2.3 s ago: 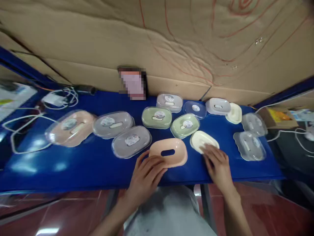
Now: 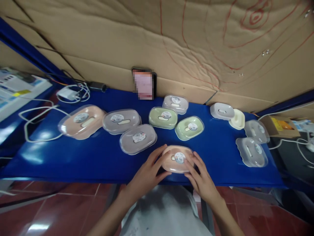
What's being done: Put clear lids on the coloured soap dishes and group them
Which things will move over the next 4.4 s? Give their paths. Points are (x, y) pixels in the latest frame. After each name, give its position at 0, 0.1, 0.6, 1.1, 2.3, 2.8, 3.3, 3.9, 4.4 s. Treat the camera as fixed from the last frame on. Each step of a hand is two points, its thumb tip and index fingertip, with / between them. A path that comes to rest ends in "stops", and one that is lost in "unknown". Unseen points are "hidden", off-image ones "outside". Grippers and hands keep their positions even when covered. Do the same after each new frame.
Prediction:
peach soap dish: (177, 160) (176, 160) (176, 159) (178, 118) stops
clear lid with sticker: (179, 158) (177, 158) (176, 157) (179, 115) stops
grey soap dish: (222, 111) (222, 111) (222, 111) (222, 111) (173, 153) (187, 157) (187, 154) (176, 153) (181, 154)
clear lid with sticker: hidden hidden hidden hidden (215, 111) (215, 111) (215, 111) (213, 112) (200, 144)
left hand: (168, 171)/(171, 152) (167, 171)/(170, 152) (166, 170)/(167, 154) (136, 146)/(130, 131) (167, 166)/(172, 157) (178, 168)/(182, 158) (181, 171)/(183, 161) (169, 166)/(171, 160) (174, 168)/(175, 145)
right hand: (187, 173)/(184, 161) (187, 172)/(182, 162) (188, 169)/(182, 160) (183, 131)/(186, 115) (219, 124)/(229, 120) (205, 172)/(201, 164) (198, 163)/(196, 149) (207, 127)/(214, 115) (205, 157)/(203, 145)

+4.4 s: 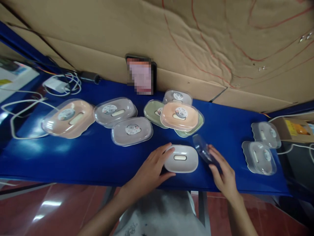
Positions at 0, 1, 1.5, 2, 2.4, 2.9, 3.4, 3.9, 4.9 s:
peach soap dish: (180, 116) (180, 116) (180, 116) (180, 116) (180, 116) (182, 112) (197, 110) (194, 106) (202, 114)
clear lid with sticker: (181, 113) (181, 113) (181, 113) (181, 113) (181, 113) (186, 105) (204, 99) stops
grey soap dish: (181, 159) (180, 159) (191, 154) (214, 113) (222, 112) stops
clear lid with sticker: (203, 149) (181, 158) (193, 154) (216, 111) (223, 110) stops
grey soap dish: (132, 132) (132, 132) (132, 132) (132, 132) (132, 132) (132, 132) (139, 129) (133, 130) (144, 136)
clear lid with sticker: (132, 130) (132, 130) (132, 130) (132, 130) (132, 130) (134, 128) (136, 126) (127, 124) (115, 127)
left hand: (172, 171)/(175, 148) (169, 173)/(173, 147) (161, 166)/(165, 162) (148, 138)/(145, 141) (133, 104)/(134, 104) (143, 123)/(143, 115) (148, 139)/(152, 123) (141, 138)/(150, 138) (141, 145)/(157, 140)
right hand: (208, 162)/(206, 150) (183, 172)/(172, 167) (192, 167)/(189, 158) (218, 125)/(221, 113) (204, 131)/(203, 123) (185, 122)/(180, 103) (206, 105)/(205, 92) (194, 116)/(190, 106) (198, 113)/(195, 103)

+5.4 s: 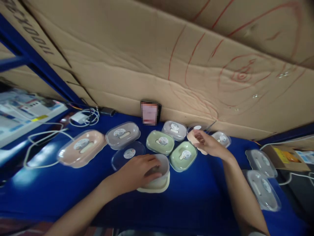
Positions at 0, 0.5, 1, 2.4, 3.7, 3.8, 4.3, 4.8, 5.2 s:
peach soap dish: (197, 140) (197, 141) (203, 142) (203, 142) (203, 142) (203, 142) (204, 143) (204, 146) (204, 146)
grey soap dish: (221, 140) (221, 140) (221, 140) (221, 140) (221, 140) (221, 140) (221, 140) (220, 143) (218, 145)
clear lid with sticker: (222, 138) (222, 138) (222, 138) (222, 138) (222, 138) (222, 138) (222, 138) (220, 141) (217, 143)
grey soap dish: (155, 170) (154, 182) stops
green soap dish: (184, 157) (184, 157) (183, 168) (188, 196) stops
clear lid with sticker: (185, 155) (185, 155) (185, 161) (187, 162) (194, 167) stops
green soap dish: (160, 143) (164, 145) (165, 148) (164, 151) (163, 151) (165, 151) (166, 153) (165, 146) (159, 144)
left hand: (159, 173)/(160, 168) (151, 149)/(162, 142) (153, 157)/(164, 146) (157, 148)/(159, 143) (168, 161)/(168, 155) (168, 161)/(169, 156) (170, 166)/(171, 159) (170, 153)/(173, 149) (165, 154)/(171, 154)
right hand: (195, 143)/(192, 134) (192, 144)/(191, 140) (193, 166)/(186, 159) (189, 155)/(183, 146) (179, 140)/(173, 134) (181, 139)/(174, 133) (205, 153)/(202, 143) (224, 151)/(220, 142) (220, 151)/(221, 141)

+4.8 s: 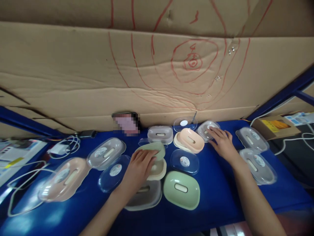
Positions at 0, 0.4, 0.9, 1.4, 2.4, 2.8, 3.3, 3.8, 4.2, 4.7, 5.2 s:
grey soap dish: (209, 131) (206, 135) (206, 134) (207, 138) (206, 138) (183, 135) (183, 145) (180, 145) stops
clear lid with sticker: (209, 129) (206, 133) (212, 132) (214, 132) (217, 132) stops
green soap dish: (150, 152) (145, 152) (142, 152) (130, 152) stops
grey soap dish: (160, 134) (160, 134) (160, 134) (158, 134) (168, 133) (164, 139) stops
grey soap dish: (106, 153) (106, 153) (106, 153) (106, 153) (106, 153) (106, 153) (106, 153) (108, 152) (107, 154) (107, 145) (96, 144)
clear lid with sticker: (103, 151) (103, 151) (103, 151) (103, 151) (103, 151) (103, 151) (103, 151) (103, 148) (43, 176) (94, 203) (93, 206)
left hand: (153, 158)/(158, 153) (149, 160)/(156, 159) (153, 156)/(159, 155) (165, 145)/(165, 141) (165, 143)/(172, 135) (136, 199)/(143, 182) (101, 170)/(94, 153) (104, 154)/(99, 142) (55, 183)/(35, 172) (88, 216)/(76, 203) (62, 181)/(61, 173)
right hand: (212, 139)/(207, 131) (208, 140)/(208, 130) (211, 135)/(212, 128) (215, 131)/(214, 130) (203, 145)/(200, 138) (193, 146)/(187, 139) (190, 158)/(184, 153) (164, 162)/(154, 158) (111, 163)/(108, 156) (108, 150)/(111, 150) (89, 174)/(69, 180)

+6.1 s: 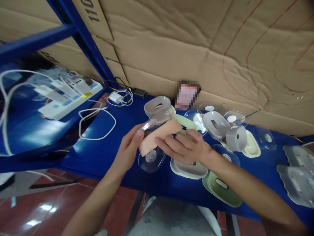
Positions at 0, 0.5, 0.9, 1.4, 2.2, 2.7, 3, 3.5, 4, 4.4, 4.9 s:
green soap dish: (223, 189) (223, 189) (223, 189) (223, 189) (223, 189) (236, 174) (242, 148) stops
clear lid with sticker: (151, 157) (151, 157) (151, 157) (153, 156) (156, 154) (152, 158) (149, 146) stops
peach soap dish: (160, 136) (172, 146) (174, 150) (170, 153) (167, 116) stops
clear lid with sticker: (133, 128) (139, 131) (139, 136) (143, 130) stops
grey soap dish: (297, 185) (297, 185) (297, 185) (297, 185) (297, 185) (297, 185) (297, 185) (283, 182) (273, 179) (283, 178) (294, 133)
clear lid with sticker: (308, 185) (308, 185) (308, 185) (308, 185) (308, 185) (308, 185) (308, 185) (288, 180) (269, 151) (280, 157) (280, 157)
right hand: (169, 149)/(150, 148) (183, 145)/(170, 142) (183, 149)/(171, 146) (175, 168)/(168, 154) (235, 193)/(234, 175) (230, 190)/(226, 178) (243, 177)/(235, 167) (290, 189)/(299, 180) (277, 158)/(274, 150) (265, 193)/(268, 181) (276, 156)/(279, 146)

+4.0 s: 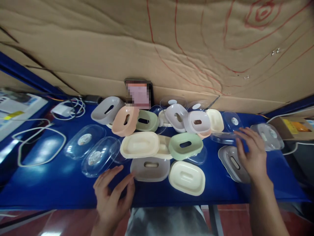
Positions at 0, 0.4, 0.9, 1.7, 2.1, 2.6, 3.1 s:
grey soap dish: (235, 163) (237, 163) (220, 118) stops
clear lid with sticker: (225, 138) (228, 144) stops
grey soap dish: (268, 136) (268, 136) (268, 136) (189, 170) (176, 166) (167, 157) (184, 142)
clear lid with sticker: (271, 134) (271, 134) (271, 134) (197, 168) (202, 153) (200, 116) hidden
left hand: (129, 177)/(133, 176) (129, 174)/(133, 173) (127, 178)/(132, 176) (203, 209)/(175, 156) (185, 195)/(154, 152) (174, 177)/(144, 146) (185, 170)/(159, 136)
right hand: (237, 142)/(234, 134) (230, 178)/(232, 165) (237, 140)/(239, 129) (217, 187)/(201, 160) (200, 170)/(190, 141) (207, 119)/(200, 108) (200, 157)/(191, 141)

